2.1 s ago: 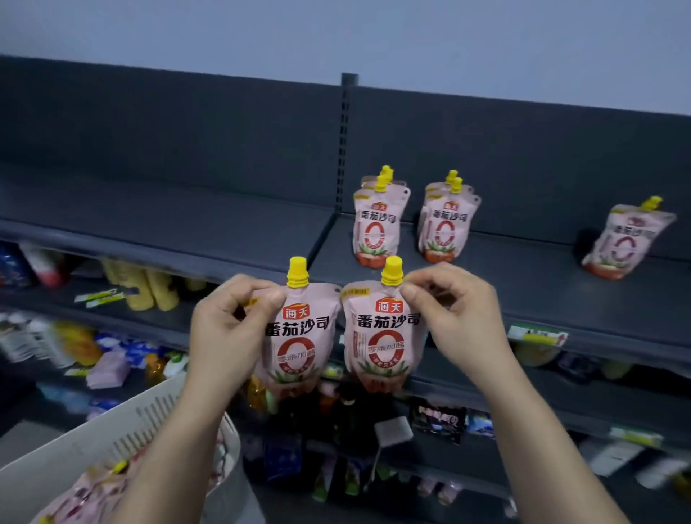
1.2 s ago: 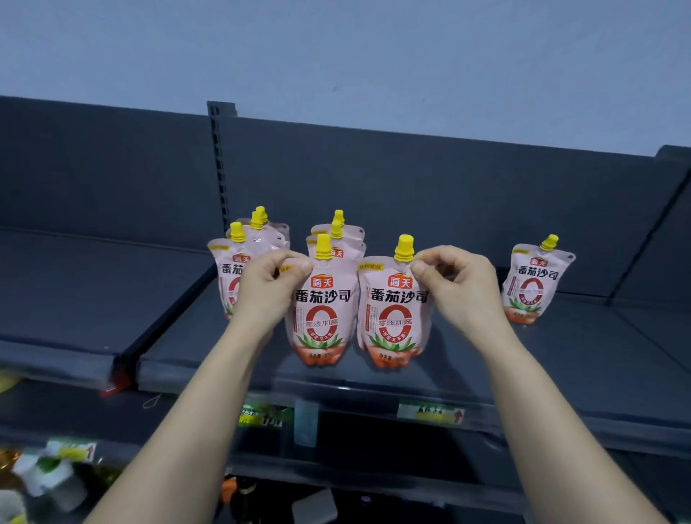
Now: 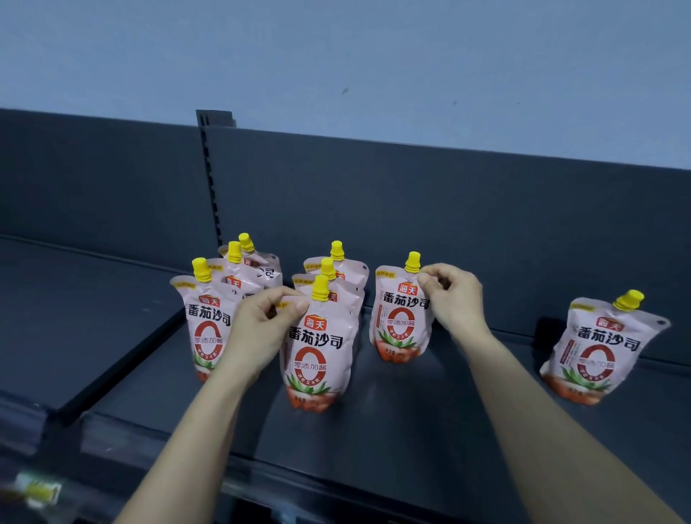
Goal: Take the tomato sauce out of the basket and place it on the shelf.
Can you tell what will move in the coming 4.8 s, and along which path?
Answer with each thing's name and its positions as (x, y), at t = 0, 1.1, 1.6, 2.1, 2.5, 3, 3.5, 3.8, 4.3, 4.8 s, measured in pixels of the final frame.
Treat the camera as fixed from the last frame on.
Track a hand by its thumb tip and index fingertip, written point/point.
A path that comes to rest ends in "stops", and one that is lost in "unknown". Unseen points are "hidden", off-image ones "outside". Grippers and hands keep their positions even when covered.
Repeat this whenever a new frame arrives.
pink tomato sauce pouch with yellow cap: (402, 313) (404, 297) stops
left hand: (305, 302)/(311, 304) (118, 456)/(93, 408) outside outside outside outside outside outside outside outside
right hand: (421, 276)/(416, 276) (230, 373)/(224, 318) outside outside outside outside outside outside outside outside

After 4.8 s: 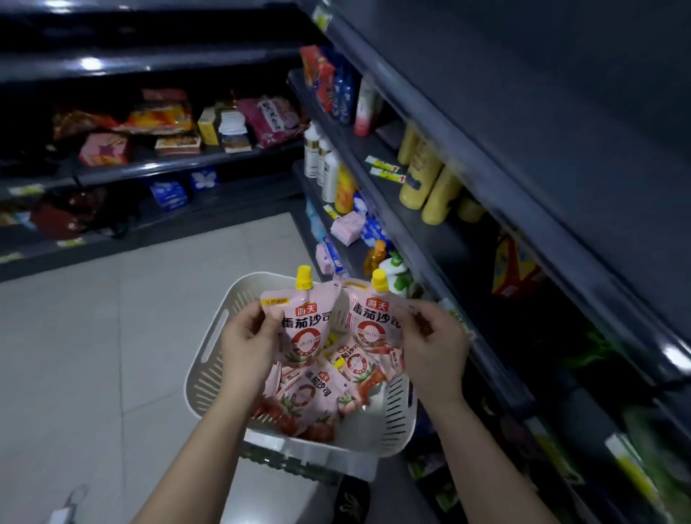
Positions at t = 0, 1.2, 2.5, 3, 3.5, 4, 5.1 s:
pink tomato sauce pouch with yellow cap: (304, 325) outside hidden hidden hidden hidden hidden
pink tomato sauce pouch with yellow cap: (375, 327) hidden outside outside outside outside hidden

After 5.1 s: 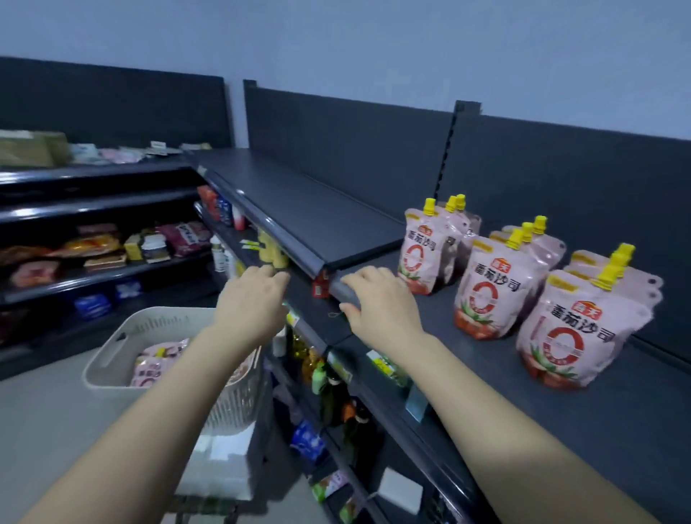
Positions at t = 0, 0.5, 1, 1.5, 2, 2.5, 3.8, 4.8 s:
pink tomato sauce pouch with yellow cap: hidden hidden (153, 370) (153, 370) (161, 380) (159, 359) (243, 293) (642, 416)
pink tomato sauce pouch with yellow cap: hidden hidden (191, 389) (191, 389) (187, 392) (189, 359) (271, 315) outside
left hand: (287, 300)/(286, 277) (122, 347)/(133, 332) (123, 366)/(128, 362) (146, 378)/(136, 380) (158, 366)/(157, 373) (153, 360)/(153, 360) (251, 266)/(252, 262) (637, 349)/(674, 343)
right hand: (341, 300)/(343, 277) (208, 337)/(214, 326) (205, 352)/(213, 347) (203, 376)/(216, 382) (204, 378)/(204, 379) (196, 353)/(195, 352) (310, 302)/(303, 303) outside

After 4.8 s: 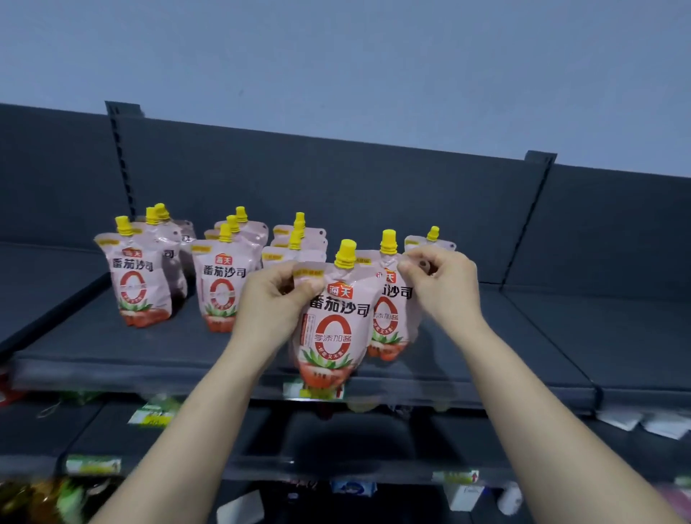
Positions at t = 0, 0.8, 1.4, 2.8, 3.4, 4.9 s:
pink tomato sauce pouch with yellow cap: (335, 323) (373, 300) (366, 297) (361, 277) stops
pink tomato sauce pouch with yellow cap: (388, 303) (379, 262) (390, 268) (374, 256) (370, 249) (370, 249)
left hand: (319, 283)/(330, 271) (384, 273)/(387, 258) (371, 254)/(369, 249) (365, 240)/(364, 234) (343, 230)/(337, 215) unknown
right hand: (403, 261)/(397, 258) (388, 250)/(385, 251) (382, 241)/(384, 236) (370, 224)/(365, 221) (373, 209)/(367, 197) outside

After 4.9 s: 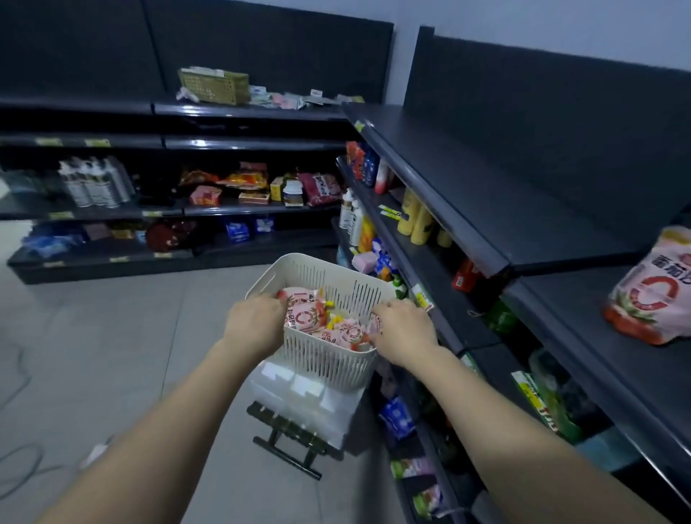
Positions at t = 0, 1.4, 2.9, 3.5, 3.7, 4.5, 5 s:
pink tomato sauce pouch with yellow cap: (302, 310) (298, 317) (330, 254) (421, 255) (487, 293) outside outside
pink tomato sauce pouch with yellow cap: hidden (320, 350) (360, 270) (466, 285) (555, 333) hidden hidden
left hand: (273, 322)/(279, 309) (290, 329)/(292, 323) (325, 229)/(328, 237) (428, 218)/(434, 222) (498, 246)/(507, 254) outside outside
right hand: (371, 330)/(375, 313) (328, 333)/(331, 329) (375, 266)/(372, 263) (512, 280)/(500, 283) (619, 328)/(603, 333) unknown

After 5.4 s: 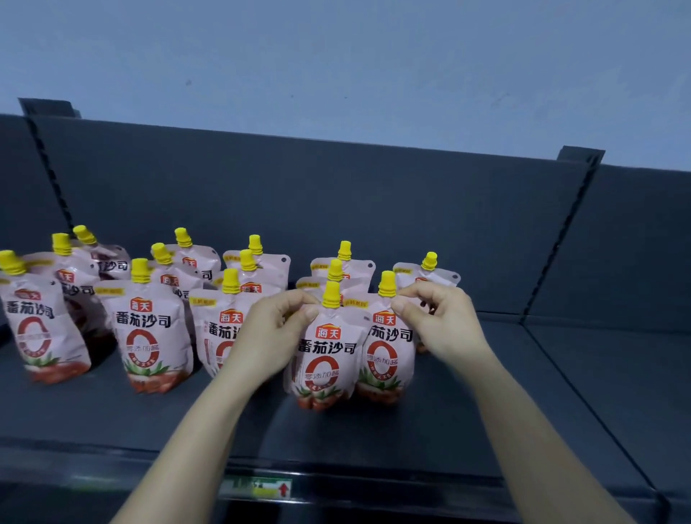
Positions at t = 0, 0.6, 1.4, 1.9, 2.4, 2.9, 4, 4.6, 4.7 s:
pink tomato sauce pouch with yellow cap: (384, 346) (406, 348) (430, 330) (427, 329) (432, 328) (430, 333) hidden hidden hidden
left hand: (313, 308)/(322, 317) (337, 282)/(328, 272) (337, 279)/(327, 274) (339, 279)/(328, 271) (342, 277)/(328, 269) (312, 290)/(304, 266) unknown
right hand: (393, 301)/(391, 304) (411, 302)/(411, 308) (431, 291)/(432, 292) (431, 288)/(428, 282) (426, 283)/(434, 285) (420, 266)/(427, 249) outside outside outside

